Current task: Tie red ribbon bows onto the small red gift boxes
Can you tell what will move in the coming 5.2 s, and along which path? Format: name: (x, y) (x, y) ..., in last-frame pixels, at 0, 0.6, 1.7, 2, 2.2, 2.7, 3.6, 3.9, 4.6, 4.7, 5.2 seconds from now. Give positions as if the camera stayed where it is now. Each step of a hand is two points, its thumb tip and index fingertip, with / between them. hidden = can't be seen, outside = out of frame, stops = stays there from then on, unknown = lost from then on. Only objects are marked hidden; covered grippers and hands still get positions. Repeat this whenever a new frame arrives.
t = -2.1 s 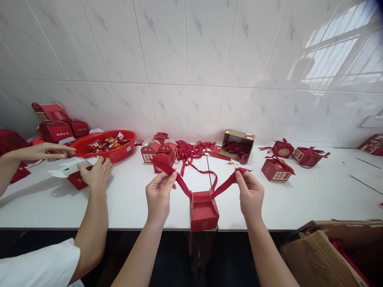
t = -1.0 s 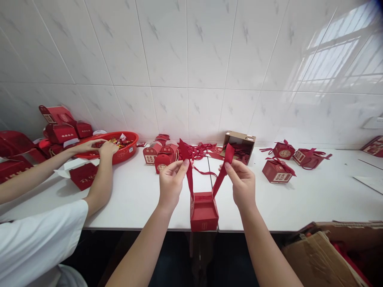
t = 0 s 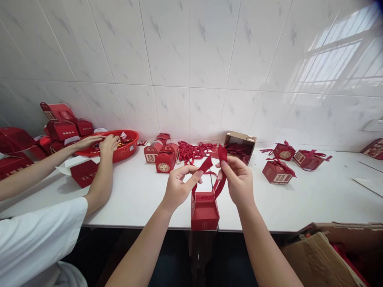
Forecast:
red ribbon: (203, 167) (208, 173) (205, 176) (204, 190) (204, 200) (203, 201) (206, 202) (203, 200) (205, 204) stops
left hand: (203, 172)/(204, 176) (204, 177)/(209, 181) (199, 176)/(204, 182) (159, 188)/(161, 190) (149, 207)/(151, 212) (194, 199)/(188, 195) (195, 206)/(194, 213) (200, 199)/(205, 202) (202, 205)/(209, 211) (202, 205)/(209, 210) (193, 201)/(196, 204)
right hand: (223, 163)/(220, 160) (215, 171)/(208, 169) (217, 178)/(208, 172) (245, 187)/(240, 186) (249, 200)/(248, 204) (218, 196)/(215, 187) (221, 196)/(218, 200) (208, 201)/(206, 207) (208, 210)/(207, 211) (208, 210)/(206, 211) (218, 203)/(218, 205)

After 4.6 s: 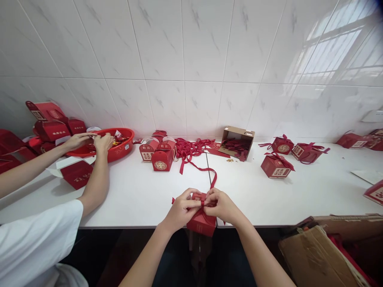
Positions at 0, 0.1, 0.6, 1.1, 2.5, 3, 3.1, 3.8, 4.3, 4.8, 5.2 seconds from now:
small red printed gift box: (202, 217) (202, 216) (203, 213) (203, 213) (262, 167) stops
red ribbon: (202, 203) (202, 203) (202, 201) (202, 202) (266, 161) stops
shiny red gift box: (162, 159) (162, 159) (162, 159) (162, 159) (162, 159) (162, 159) (162, 159) (162, 159) (166, 155) (189, 210) (193, 211)
red ribbon: (208, 169) (208, 169) (208, 169) (208, 169) (208, 175) (211, 205) (209, 205) (208, 229) (225, 243) (230, 231) (203, 208)
left hand: (200, 203)/(207, 210) (199, 203)/(206, 209) (190, 200)/(194, 203) (188, 198)/(187, 202) (217, 211)/(218, 197) (154, 240)/(180, 220) (140, 246)/(170, 222) (151, 185)/(149, 175) (170, 163)/(157, 155) (179, 225)/(188, 191) (191, 206)/(197, 199)
right hand: (206, 209)/(204, 209) (205, 208)/(203, 209) (216, 201)/(216, 203) (221, 204)/(222, 208) (233, 199)/(226, 195) (250, 193)/(241, 187) (251, 193)/(246, 187) (260, 207)/(266, 193) (259, 216)/(253, 207) (227, 203)/(223, 198) (203, 200)/(201, 192)

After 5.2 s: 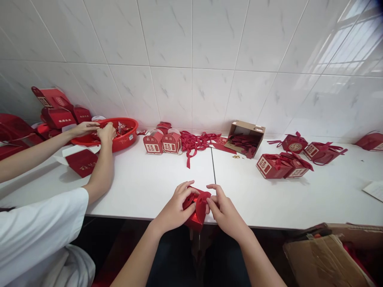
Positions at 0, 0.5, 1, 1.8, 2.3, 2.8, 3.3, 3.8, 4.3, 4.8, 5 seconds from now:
red ribbon: (207, 206) (200, 204) (208, 207) (191, 196) (196, 197) (205, 205) (209, 203) (209, 202) (209, 198) (203, 199) (203, 199)
left hand: (195, 203)/(201, 196) (197, 200)/(199, 203) (190, 199)/(192, 184) (186, 198)/(187, 185) (185, 193)/(185, 199) (181, 191)/(180, 192) (190, 195)/(180, 206) (187, 197)/(178, 206) (185, 199)/(183, 204) (180, 216)/(181, 227) (183, 212)/(186, 213)
right hand: (208, 198)/(205, 190) (204, 197)/(200, 189) (216, 192)/(211, 195) (195, 193)/(192, 197) (198, 193)/(197, 191) (214, 208)/(214, 207) (224, 205)/(227, 205) (230, 203)/(223, 206) (239, 203)/(233, 197) (226, 213)/(227, 230) (222, 204)/(217, 213)

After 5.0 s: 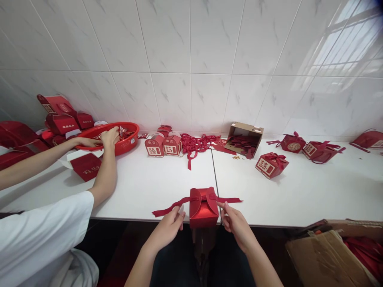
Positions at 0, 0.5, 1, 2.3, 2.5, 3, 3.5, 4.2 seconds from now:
red ribbon: (205, 199) (204, 197) (212, 193) (214, 195) (213, 196) (206, 174) (200, 185) (204, 200)
left hand: (186, 212)/(189, 213) (170, 200)/(172, 195) (159, 176)/(161, 173) (180, 152)/(180, 153) (180, 153)/(183, 157) (208, 175)/(205, 184) (198, 173)/(209, 192) (164, 204)/(165, 201)
right hand: (223, 203)/(219, 213) (230, 197)/(234, 196) (252, 176)/(253, 177) (241, 153)/(239, 154) (236, 152)/(235, 152) (209, 174)/(204, 178) (215, 185)/(205, 185) (252, 200)/(253, 192)

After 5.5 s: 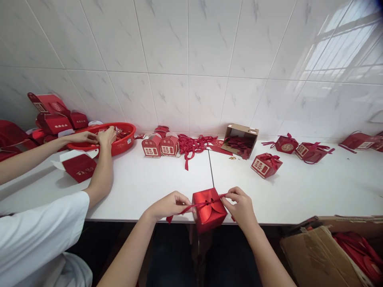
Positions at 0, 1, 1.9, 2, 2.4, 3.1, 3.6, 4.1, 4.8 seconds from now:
shiny red gift box: (209, 210) (207, 220) (205, 212) (204, 211) (203, 212) (199, 210) (206, 205) (272, 162) (272, 162)
red ribbon: (207, 203) (209, 207) (208, 200) (208, 199) (203, 203) (199, 201) (206, 198) (280, 155) (280, 155)
left hand: (193, 211)/(194, 217) (204, 208)/(212, 211) (200, 197)/(201, 204) (201, 199)/(200, 206) (196, 200)/(193, 210) (189, 197)/(190, 201) (196, 199)/(197, 188) (192, 204)/(189, 192) (195, 165)/(194, 168)
right hand: (223, 196)/(221, 201) (214, 214)/(213, 216) (221, 200)/(221, 201) (222, 201)/(222, 202) (223, 206)/(225, 207) (219, 213)/(219, 204) (216, 227)/(220, 195) (266, 179)/(288, 178) (238, 202)/(240, 197)

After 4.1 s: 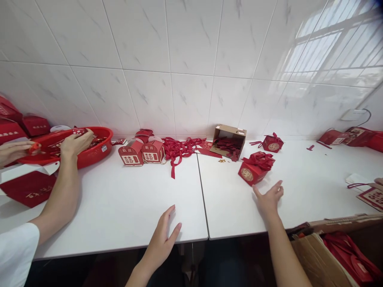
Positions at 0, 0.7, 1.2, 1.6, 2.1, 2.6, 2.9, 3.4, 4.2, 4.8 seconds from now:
red gift box with rope handle: (153, 151) (153, 151) (153, 151) (153, 151) (152, 152) (166, 183) (174, 231) (177, 237) stops
red ribbon: (174, 167) (177, 168) (203, 200) (207, 216) (220, 227) (212, 237) (215, 266) (202, 262) stops
left hand: (178, 225)/(175, 209) (182, 174)/(181, 178) unknown
right hand: (257, 185)/(278, 182) (230, 214)/(232, 207) (225, 202)/(216, 199) (241, 202)/(241, 198) (235, 209)/(235, 200) (242, 213)/(241, 197) (231, 227)/(229, 221) (209, 242)/(205, 231) (210, 243)/(205, 232) (209, 245)/(204, 234)

